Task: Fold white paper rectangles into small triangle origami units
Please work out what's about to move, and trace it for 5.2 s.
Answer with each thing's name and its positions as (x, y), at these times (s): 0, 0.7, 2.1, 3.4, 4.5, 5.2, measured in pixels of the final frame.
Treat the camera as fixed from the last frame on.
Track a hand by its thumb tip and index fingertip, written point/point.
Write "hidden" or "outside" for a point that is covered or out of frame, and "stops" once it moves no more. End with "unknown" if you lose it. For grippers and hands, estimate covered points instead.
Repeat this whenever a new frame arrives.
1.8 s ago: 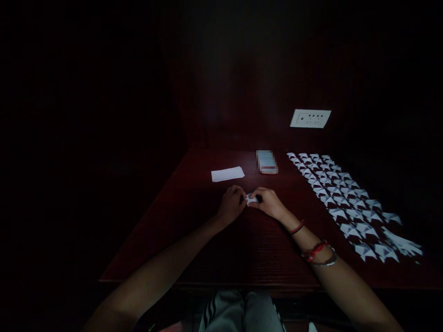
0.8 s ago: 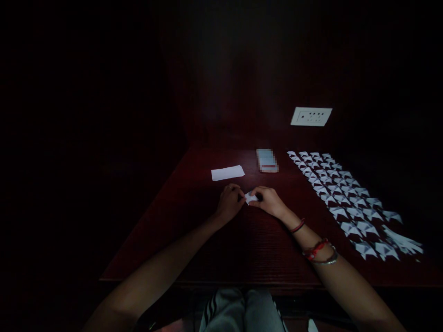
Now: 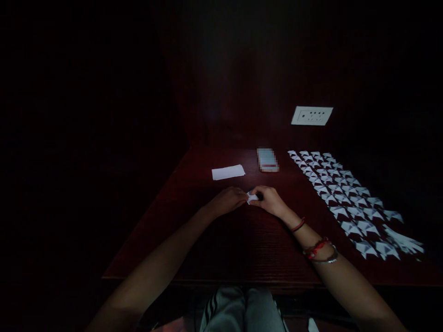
right hand: (251, 203)/(252, 197) (251, 204)/(249, 202) (251, 204)/(250, 201) (253, 201)/(249, 197) (256, 196)/(254, 198) (255, 195)/(255, 198)

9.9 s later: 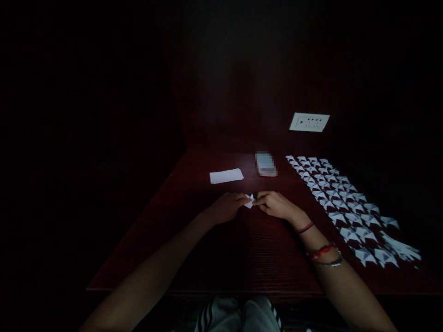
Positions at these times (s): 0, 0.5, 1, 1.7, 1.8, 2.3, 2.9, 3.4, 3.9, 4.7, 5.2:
left hand: (238, 206)/(253, 203) (240, 206)/(253, 204) (235, 203)/(251, 198) (245, 212)/(256, 207) (246, 213)/(255, 207) stops
right hand: (261, 206)/(250, 205) (263, 203)/(253, 202) (263, 204)/(253, 202) (266, 194)/(261, 191) (263, 197)/(258, 195) (258, 205)/(253, 205) (260, 199)/(258, 202) (260, 198)/(258, 201) (260, 199)/(259, 201) (260, 202)/(253, 203) (261, 204)/(254, 205)

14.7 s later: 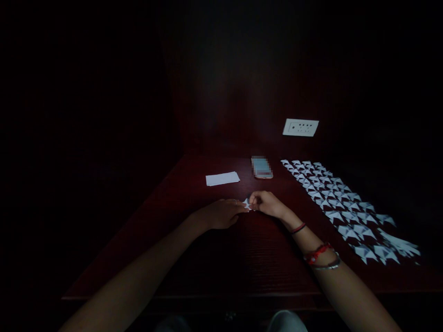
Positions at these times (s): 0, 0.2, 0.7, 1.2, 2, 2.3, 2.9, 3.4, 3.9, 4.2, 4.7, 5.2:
left hand: (238, 217)/(251, 211) (237, 216)/(251, 211) (235, 216)/(250, 210) (231, 212)/(248, 210) (236, 210)/(249, 207) (234, 210)/(251, 209) (235, 213)/(249, 208) (236, 212)/(250, 210) (234, 211)/(250, 211) (236, 212)/(250, 210) (231, 212)/(251, 211) (230, 210)/(251, 211)
right hand: (254, 207)/(250, 206) (253, 207)/(251, 207) (255, 207)/(251, 206) (259, 209)/(248, 212) (265, 206)/(256, 210) (259, 213)/(251, 207) (257, 210)/(252, 209) (256, 207)/(252, 209) stops

